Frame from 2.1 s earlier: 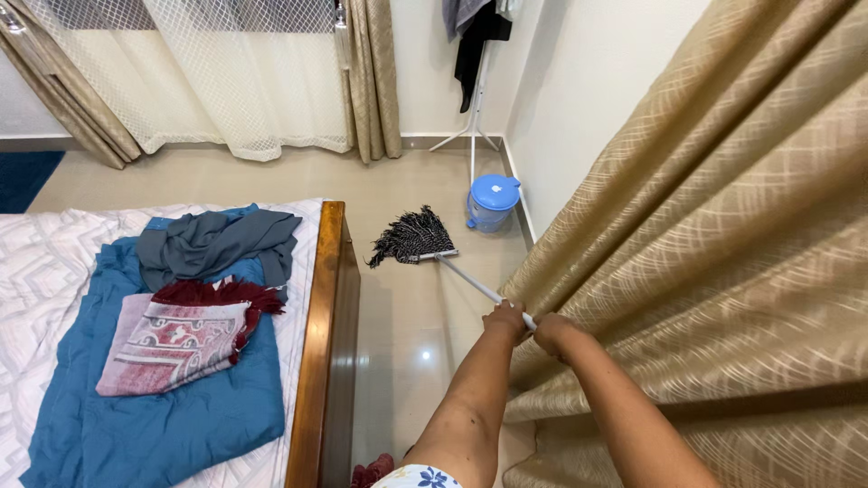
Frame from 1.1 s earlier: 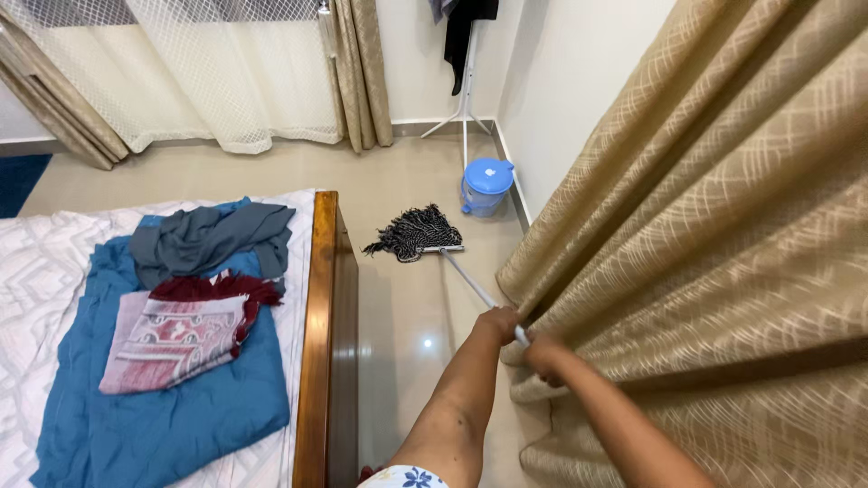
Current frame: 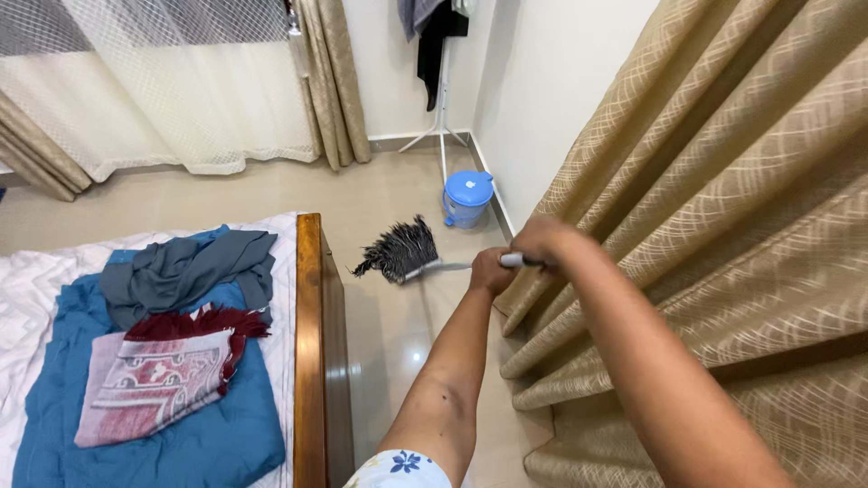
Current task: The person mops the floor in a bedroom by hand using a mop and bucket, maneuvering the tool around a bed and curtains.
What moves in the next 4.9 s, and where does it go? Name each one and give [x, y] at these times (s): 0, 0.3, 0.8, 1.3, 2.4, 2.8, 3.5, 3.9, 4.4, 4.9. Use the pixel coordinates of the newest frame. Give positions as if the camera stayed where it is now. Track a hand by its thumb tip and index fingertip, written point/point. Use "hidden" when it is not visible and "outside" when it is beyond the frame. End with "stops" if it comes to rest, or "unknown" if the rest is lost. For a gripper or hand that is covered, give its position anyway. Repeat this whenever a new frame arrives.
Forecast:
black-and-white string mop with grey handle: [410, 256] [423, 306] [425, 315] [460, 268] [437, 263] [392, 272] [365, 298] [354, 304] [382, 309] [446, 296]
left hand: [520, 261]/[516, 258] [531, 239]/[521, 243] [486, 275]/[484, 282] [526, 269]/[526, 270] [554, 268]/[546, 264] [488, 258]/[484, 255] [443, 259]/[438, 257] [418, 260]/[416, 260] [444, 273]/[439, 276] [516, 269]/[511, 273]
right hand: [510, 247]/[530, 259] [535, 189]/[529, 213] [462, 269]/[481, 278] [515, 288]/[531, 289] [593, 242]/[599, 249] [509, 234]/[517, 240] [439, 231]/[451, 232] [408, 245]/[425, 249] [439, 260]/[453, 263] [509, 279]/[531, 274]

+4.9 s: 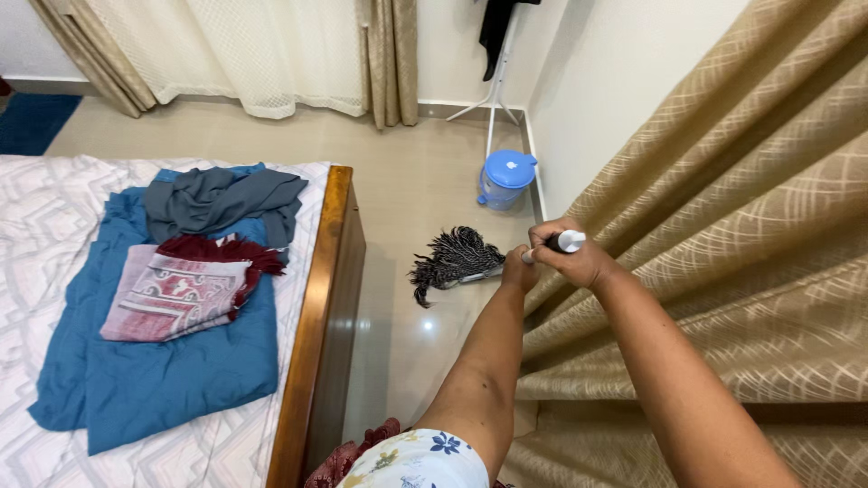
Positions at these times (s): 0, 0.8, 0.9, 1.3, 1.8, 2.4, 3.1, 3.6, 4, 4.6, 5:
black-and-white string mop with grey handle: [462, 263] [508, 285] [502, 289] [458, 297] [428, 298] [395, 272] [387, 289] [416, 303] [489, 309] [498, 322] [442, 323]
left hand: [540, 254]/[534, 257] [659, 306]/[648, 298] [656, 307]/[645, 297] [596, 295]/[588, 287] [530, 288]/[524, 275] [470, 278]/[467, 278] [482, 290]/[480, 290] [527, 281]/[525, 280] [585, 299]/[580, 302] [644, 344]/[633, 336] [590, 337]/[582, 326]
right hand: [530, 255]/[553, 256] [713, 287]/[721, 295] [724, 285]/[731, 296] [668, 266]/[677, 279] [538, 254]/[547, 257] [462, 299]/[480, 294] [507, 282]/[521, 290] [545, 280]/[561, 293] [571, 317]/[591, 323] [713, 325]/[720, 333] [689, 318]/[696, 341]

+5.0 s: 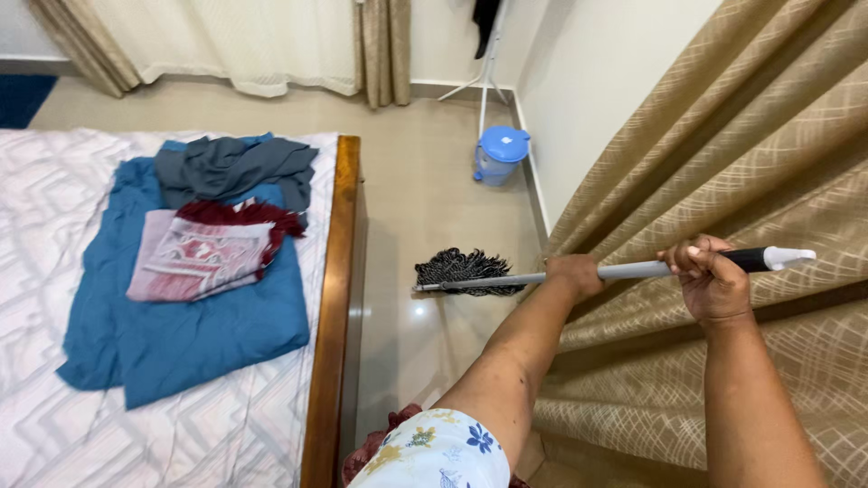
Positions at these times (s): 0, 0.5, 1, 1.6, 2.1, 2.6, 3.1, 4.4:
black-and-white string mop with grey handle: [464, 277] [422, 294] [421, 334] [439, 344] [473, 344] [531, 356] [526, 349] [430, 375]
left hand: [600, 284]/[591, 277] [546, 270]/[536, 265] [515, 285]/[504, 284] [559, 290]/[555, 284] [615, 308]/[613, 307] [686, 354]/[681, 350] [709, 376]/[709, 368] [564, 318]/[552, 307]
right hand: [695, 251]/[702, 270] [617, 227]/[630, 241] [576, 259]/[587, 265] [632, 265]/[650, 279] [708, 308]/[726, 320] [758, 353]/[767, 366] [826, 380]/[848, 407] [658, 291]/[676, 309]

